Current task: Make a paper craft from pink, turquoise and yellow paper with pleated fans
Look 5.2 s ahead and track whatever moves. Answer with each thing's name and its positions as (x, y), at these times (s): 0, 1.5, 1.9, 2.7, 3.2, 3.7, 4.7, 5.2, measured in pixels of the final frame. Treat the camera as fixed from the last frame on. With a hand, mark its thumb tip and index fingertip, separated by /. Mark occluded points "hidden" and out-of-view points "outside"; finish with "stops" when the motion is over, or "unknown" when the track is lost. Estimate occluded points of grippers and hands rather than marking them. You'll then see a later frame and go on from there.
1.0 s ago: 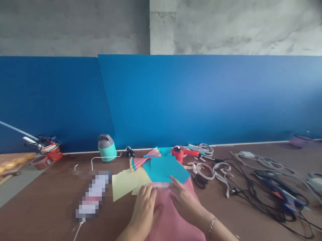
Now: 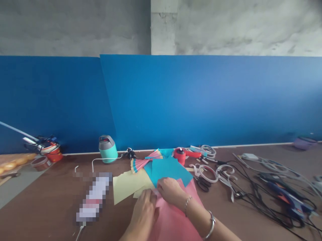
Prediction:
large pink paper sheet: (172, 217) (174, 217) (174, 217) (173, 218) (175, 213) (173, 213) (174, 211) (170, 211)
white tape backing strip: (156, 191) hidden hidden (155, 191) (179, 176) (209, 165) hidden hidden
left hand: (153, 208)/(157, 199) (159, 213)/(159, 204) (157, 213)/(159, 202) (156, 214)/(159, 203) (156, 214)/(160, 206) (153, 207)/(157, 205) (155, 210)/(160, 208) (153, 202)/(160, 206)
right hand: (161, 187)/(160, 192) (159, 193)/(158, 194) (161, 191)/(159, 194) (160, 190)/(158, 192) (186, 170)/(185, 174) (206, 166)/(205, 159) (182, 174)/(184, 179) (178, 154)/(173, 153)

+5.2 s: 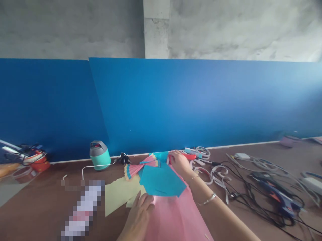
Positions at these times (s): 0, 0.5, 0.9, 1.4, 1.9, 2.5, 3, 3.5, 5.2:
turquoise paper strip: (149, 162) (149, 160) (149, 161) (148, 166) (158, 194) (157, 188) (98, 195) (117, 203) hidden
turquoise paper sheet: (163, 181) (163, 181) (163, 181) (163, 181) (163, 181) (163, 181) (163, 181) (154, 180) (153, 174)
large pink paper sheet: (166, 218) (166, 221) (165, 217) (167, 226) (164, 225) stops
left hand: (148, 209)/(156, 213) (149, 216)/(155, 217) (157, 233)/(161, 212) (164, 227)/(162, 206) (152, 187)/(148, 177) (145, 185)/(145, 189) (112, 179)/(111, 178) (122, 178)/(121, 181) (140, 175)/(140, 182)
right hand: (173, 157)/(168, 156) (162, 158)/(161, 158) (160, 158)/(158, 160) (162, 160)/(157, 159) (171, 178)/(166, 177) (172, 189)/(168, 187) (182, 164)/(179, 166) (170, 173)/(167, 171) (165, 198)/(162, 188)

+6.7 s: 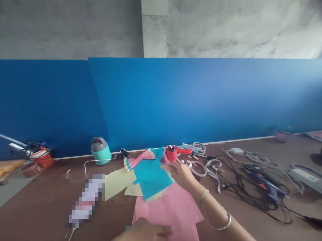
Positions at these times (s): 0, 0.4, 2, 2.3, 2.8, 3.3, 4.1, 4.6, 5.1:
turquoise paper strip: (128, 228) hidden (126, 217) (127, 206) (124, 204) (125, 204) (129, 203) (138, 196) (142, 195)
yellow paper strip: hidden (156, 180) (145, 180) (141, 173) (139, 172) (138, 172) (143, 171) (152, 166) (158, 166)
turquoise paper sheet: (152, 178) (152, 178) (152, 178) (152, 178) (152, 178) (145, 168) stops
small yellow paper sheet: (134, 190) (134, 190) (134, 190) (134, 190) (134, 190) (145, 186) (149, 183) stops

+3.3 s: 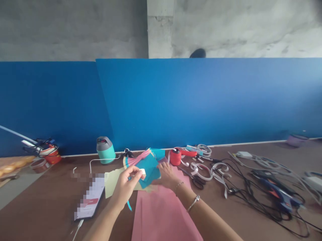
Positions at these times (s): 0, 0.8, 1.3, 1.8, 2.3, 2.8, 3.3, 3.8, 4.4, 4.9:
turquoise paper strip: (129, 206) (133, 204) (143, 198) (147, 197) (148, 197) (151, 197) (131, 215) (135, 211) (130, 217) (128, 230)
yellow paper strip: (142, 173) (147, 172) (157, 167) (163, 168) (164, 167) (168, 168) (160, 184) (161, 186) (156, 188) (158, 196)
left hand: (142, 170)/(142, 177) (147, 169)/(146, 177) (157, 164)/(156, 172) (162, 165)/(162, 173) (164, 165)/(163, 171) (169, 165)/(168, 172) (149, 179)/(147, 189) (154, 180)/(155, 177) (143, 185)/(142, 192) (142, 195)/(140, 202)
right hand: (153, 183)/(157, 171) (182, 161)/(181, 169) (190, 164)/(192, 163) (192, 166)/(192, 168) (190, 166)/(191, 164) (178, 168)/(174, 161) (172, 187)/(170, 189) (171, 185)/(170, 185) (172, 190)/(170, 191) (174, 193)/(171, 189)

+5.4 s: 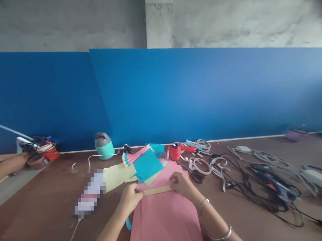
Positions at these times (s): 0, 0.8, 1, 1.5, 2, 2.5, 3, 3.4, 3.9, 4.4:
right hand: (175, 188)/(170, 182) (178, 191)/(171, 181) (178, 191)/(171, 182) (178, 190)/(171, 182) (178, 191)/(171, 182) (177, 190)/(171, 182) (178, 190)/(171, 182) (177, 189)/(171, 181) (179, 186)/(175, 179) (174, 189)/(181, 181)

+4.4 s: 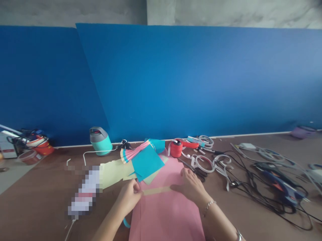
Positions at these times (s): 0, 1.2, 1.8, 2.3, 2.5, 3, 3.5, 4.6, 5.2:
turquoise paper strip: (126, 223) (158, 180) (159, 192) stops
left hand: (138, 193)/(137, 192) (151, 179)/(151, 184) (144, 192)/(144, 194) (139, 194)/(141, 190) (139, 194)/(142, 190) (139, 194)/(141, 190) (140, 193)/(141, 188) (138, 194)/(142, 190) (164, 215)/(168, 194)
right hand: (174, 186)/(181, 178) (168, 180)/(168, 187) (176, 186)/(173, 189) (179, 187)/(175, 189) stops

